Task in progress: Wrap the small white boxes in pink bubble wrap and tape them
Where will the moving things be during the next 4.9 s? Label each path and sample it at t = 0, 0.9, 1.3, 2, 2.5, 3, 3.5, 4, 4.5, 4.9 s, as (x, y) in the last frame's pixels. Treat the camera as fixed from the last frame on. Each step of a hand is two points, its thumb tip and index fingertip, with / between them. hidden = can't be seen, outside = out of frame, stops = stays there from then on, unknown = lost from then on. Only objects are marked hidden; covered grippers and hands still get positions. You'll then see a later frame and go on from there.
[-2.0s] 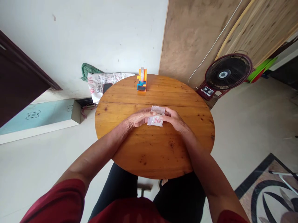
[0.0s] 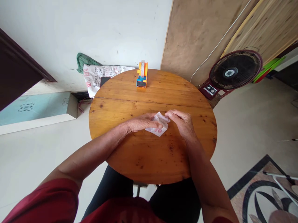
pink bubble wrap sheet: (158, 125) (157, 122) (154, 116) (156, 120) (154, 117) (156, 115) (156, 116) stops
small white box with red logo: (159, 128) (158, 124) (155, 117) (158, 121) (156, 119) stops
left hand: (163, 128)/(166, 123) (164, 120)/(164, 118) (160, 110)/(160, 112) (162, 114)/(163, 115) (161, 110)/(162, 113) (158, 107)/(163, 108) (159, 107)/(157, 112) (157, 118)/(159, 104) (158, 117)/(159, 109) (158, 117)/(157, 112)
right hand: (168, 113)/(166, 116) (168, 115)/(164, 116) (175, 114)/(172, 113) (165, 118)/(162, 119) (163, 120)/(157, 117) (158, 123)/(165, 104) (160, 121)/(162, 107) (161, 124)/(163, 105) (160, 122)/(160, 108) (159, 122)/(160, 112)

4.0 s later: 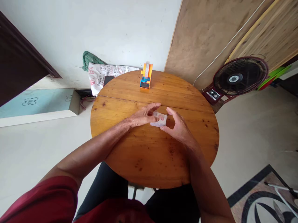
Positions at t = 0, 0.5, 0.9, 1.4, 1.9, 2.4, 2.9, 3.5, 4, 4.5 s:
left hand: (159, 119)/(161, 106) (160, 119)/(161, 111) (160, 119)/(159, 114) (159, 119)/(158, 117) (159, 115)/(157, 111) (160, 117)/(159, 113) (160, 117)/(160, 115) (157, 114)/(157, 114) stops
right hand: (162, 127)/(166, 107) (162, 125)/(162, 111) (160, 124)/(162, 114) (159, 125)/(160, 116) (161, 127)/(164, 108) (160, 124)/(161, 110) (159, 125)/(162, 109) stops

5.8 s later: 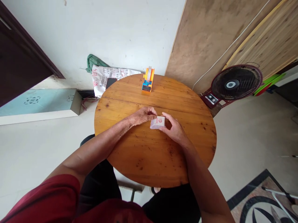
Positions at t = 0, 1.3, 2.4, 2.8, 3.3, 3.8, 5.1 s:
left hand: (157, 118)/(156, 117) (161, 118)/(161, 119) (161, 120)/(161, 116) (161, 122)/(160, 117) (154, 111)/(154, 111) (153, 111)/(153, 111) (157, 120)/(161, 117)
right hand: (161, 128)/(161, 113) (162, 128)/(162, 112) (159, 130)/(161, 113) (160, 128)/(160, 114) (170, 120)/(169, 116) (173, 117)/(170, 118) (164, 125)/(161, 123)

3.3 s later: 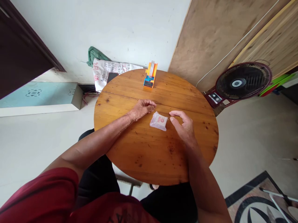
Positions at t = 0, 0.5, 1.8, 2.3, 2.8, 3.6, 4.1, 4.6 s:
pink bubble wrap sheet: (159, 121) (159, 121) (159, 124) (159, 127) (159, 126) (162, 125) (165, 128) (163, 130)
small white box with red logo: (160, 121) (160, 121) (160, 123) (159, 126) (160, 125) (164, 126) hidden hidden
left hand: (155, 108)/(155, 108) (154, 107)/(154, 107) (158, 117)/(162, 114) (158, 121)/(163, 118) (158, 120)/(163, 118) unknown
right hand: (172, 117)/(170, 114) (174, 115)/(171, 116) (165, 123)/(162, 120) (163, 125)/(161, 124) (166, 121)/(162, 124) (171, 117)/(167, 118) (183, 111)/(179, 113) (188, 109)/(184, 110)

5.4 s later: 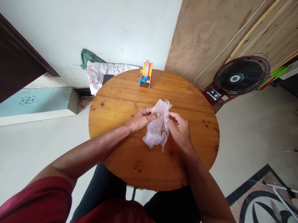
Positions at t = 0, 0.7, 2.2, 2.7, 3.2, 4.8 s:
pink bubble wrap sheet: (157, 125) (161, 119) (160, 118) (161, 118) (156, 129) (147, 126)
left hand: (164, 115)/(162, 117) (155, 103)/(151, 108) (152, 114)/(155, 111) (154, 134)/(156, 137) (161, 180)/(166, 185) (159, 132)/(163, 120)
right hand: (165, 119)/(165, 115) (177, 113)/(177, 117) (180, 115)/(179, 120) (179, 115)/(178, 119) (179, 115)/(177, 117) (147, 123)/(143, 122)

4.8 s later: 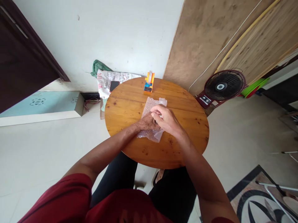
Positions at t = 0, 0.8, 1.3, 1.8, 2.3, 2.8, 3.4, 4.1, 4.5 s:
small white box with red logo: hidden (170, 121) (188, 124) stops
left hand: (161, 125)/(164, 116) (164, 131)/(165, 113) (162, 135)/(164, 120) (160, 128)/(163, 119) (162, 129)/(164, 116) (159, 119)/(156, 108) (154, 111)/(152, 106) (158, 117)/(156, 107) unknown
right hand: (154, 114)/(151, 114) (171, 125)/(171, 118) (190, 127)/(192, 120) (149, 122)/(148, 117) (165, 114)/(166, 109) (165, 114)/(166, 108) (166, 113)/(168, 108) stops

